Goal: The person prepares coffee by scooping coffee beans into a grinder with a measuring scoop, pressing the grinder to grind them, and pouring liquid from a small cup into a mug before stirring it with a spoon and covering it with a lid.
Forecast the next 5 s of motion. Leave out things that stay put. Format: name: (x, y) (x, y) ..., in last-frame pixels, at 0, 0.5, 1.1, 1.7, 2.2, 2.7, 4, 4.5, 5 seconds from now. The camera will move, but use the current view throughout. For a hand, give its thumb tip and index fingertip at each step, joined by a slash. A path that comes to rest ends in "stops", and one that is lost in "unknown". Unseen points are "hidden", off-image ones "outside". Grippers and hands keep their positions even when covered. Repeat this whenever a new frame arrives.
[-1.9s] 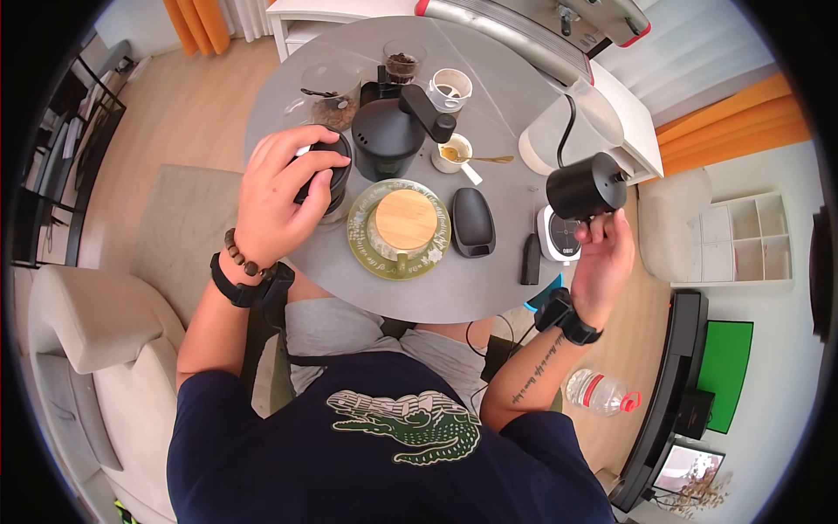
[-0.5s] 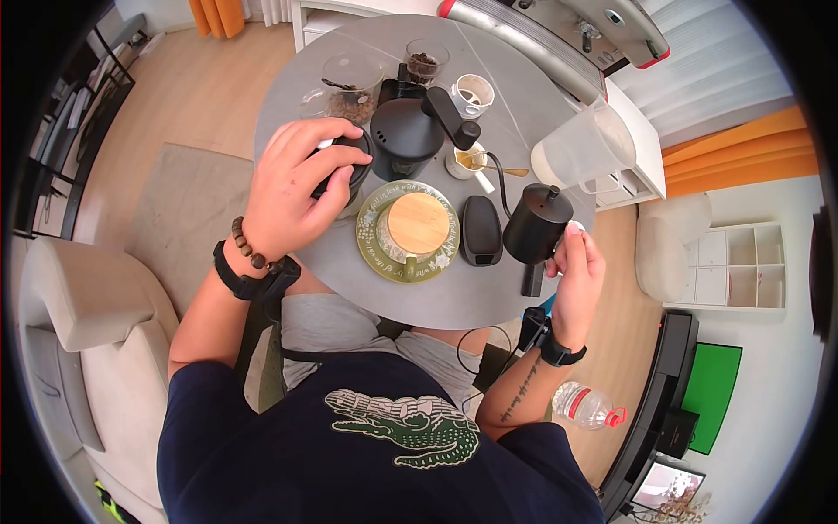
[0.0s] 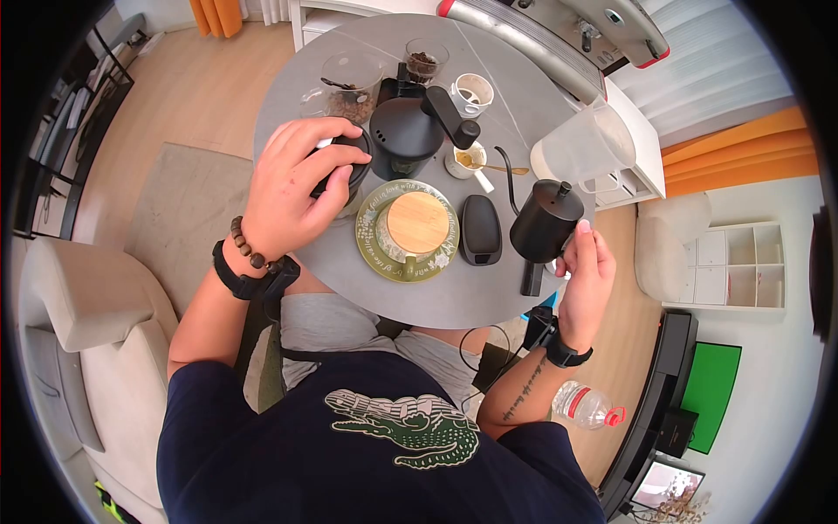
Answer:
black gooseneck kettle: (545, 221) (554, 222) (558, 224) (561, 223) (560, 221) (562, 217) (566, 215) stops
right hand: (584, 219)/(568, 242) (595, 221)/(582, 253) (599, 219)/(586, 252) (602, 217)/(589, 249) (600, 210)/(591, 248) (601, 206)/(594, 247) (606, 205)/(593, 234) unknown

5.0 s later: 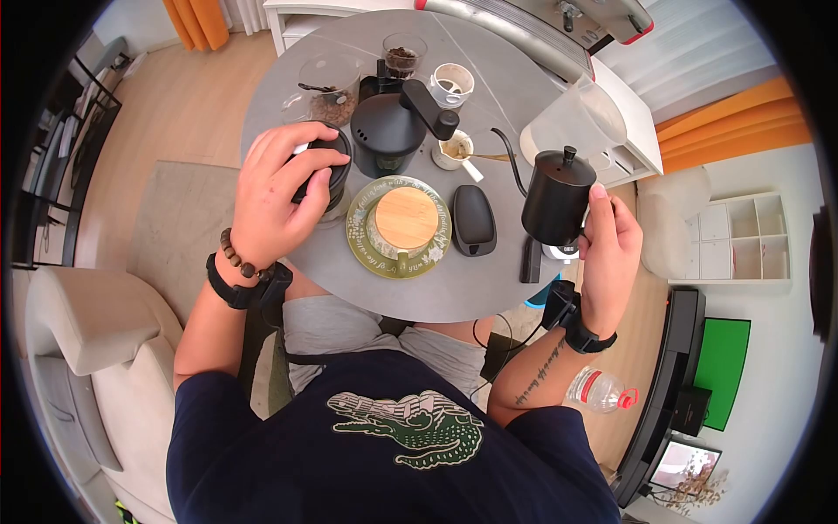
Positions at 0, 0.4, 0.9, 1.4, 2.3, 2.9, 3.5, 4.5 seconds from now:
black gooseneck kettle: (558, 198) (561, 197) (568, 197) (580, 191) (570, 179) (535, 179) (545, 186) (559, 169)
right hand: (599, 182)/(587, 220) (602, 182)/(590, 219) (607, 183)/(593, 212) (624, 187)/(607, 221) (591, 202)/(572, 212) (539, 187)/(531, 201) (529, 188)/(521, 198) (487, 139)/(498, 141)

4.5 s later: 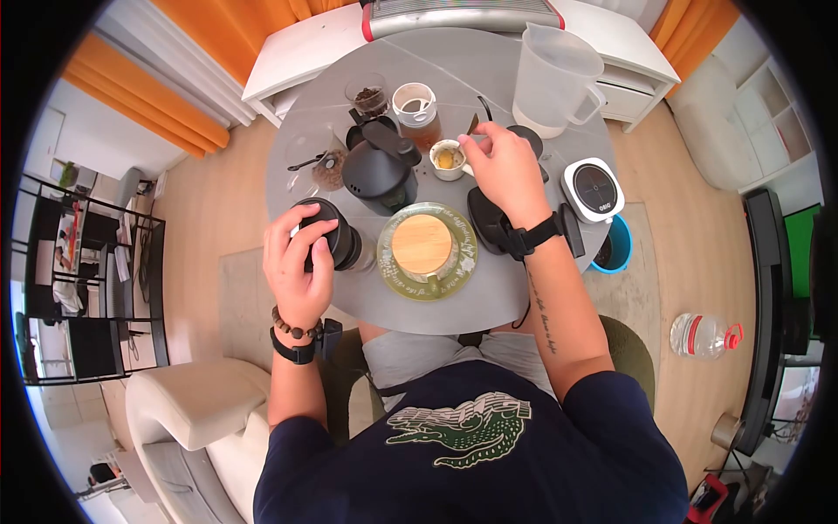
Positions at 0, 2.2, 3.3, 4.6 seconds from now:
right hand: (459, 140)/(476, 135) (480, 138)/(479, 139) (489, 135)/(487, 136) (491, 136)/(490, 132)

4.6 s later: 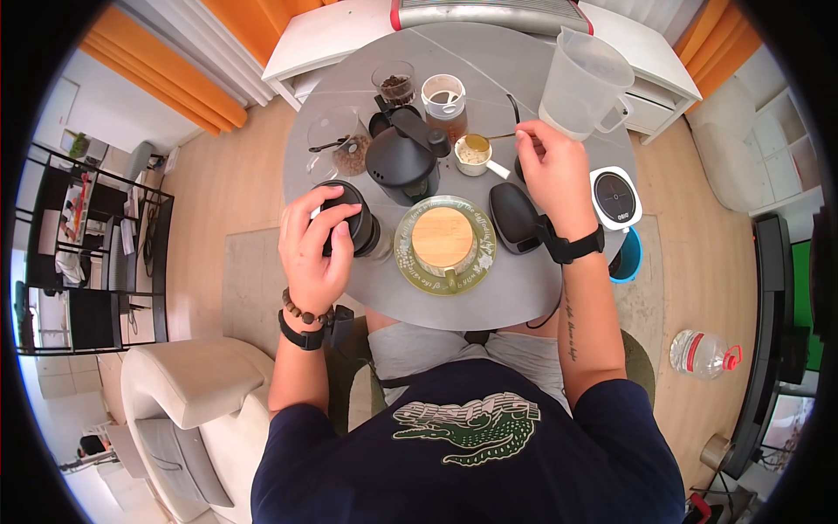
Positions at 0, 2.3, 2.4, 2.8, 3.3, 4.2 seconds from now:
right hand: (522, 135)/(520, 132) (511, 145)/(509, 145) (514, 144)/(511, 145) (527, 140)/(521, 140) (515, 145)/(512, 142) (533, 140)/(526, 139)

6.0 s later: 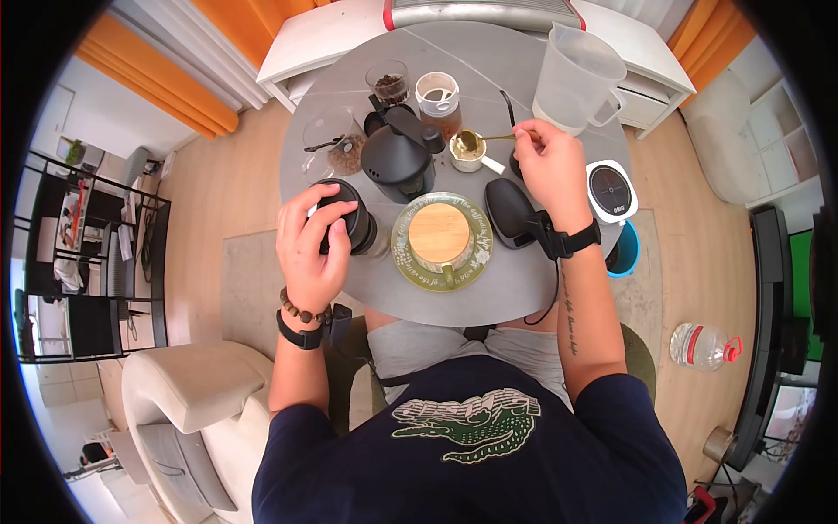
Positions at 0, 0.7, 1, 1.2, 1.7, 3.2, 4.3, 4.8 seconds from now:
round wooden lid: (439, 232) (439, 232) (439, 232) (439, 232) (439, 232) (426, 238) (557, 248) (515, 283)
right hand: (520, 136)/(516, 132) (516, 139)/(511, 139) (516, 141)/(511, 138) (507, 143)/(504, 143) (514, 140)/(508, 137) (416, 264)/(408, 210) (588, 215)/(540, 223) (529, 253)/(522, 263)

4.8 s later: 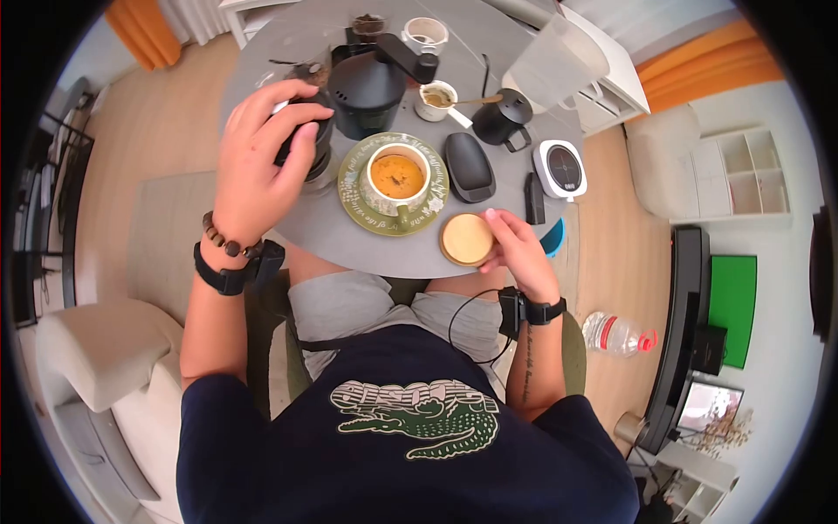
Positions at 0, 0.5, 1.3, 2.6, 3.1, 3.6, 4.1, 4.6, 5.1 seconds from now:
gold spoon: (469, 101) (469, 101) (469, 101) (469, 101) (475, 98) (502, 123) (497, 139) (478, 148) (467, 145)
small white cup with handle: (436, 101) (436, 101) (436, 101) (433, 102) (443, 98) (458, 121) (441, 137) (437, 147) (434, 147)
right hand: (490, 210)/(476, 221) (457, 255)/(478, 212) (486, 157)/(494, 146) (446, 116)/(456, 118) (459, 113)/(466, 113) (479, 143)/(486, 138) (467, 163)/(472, 155) (465, 165)/(469, 161) (460, 163)/(470, 161)

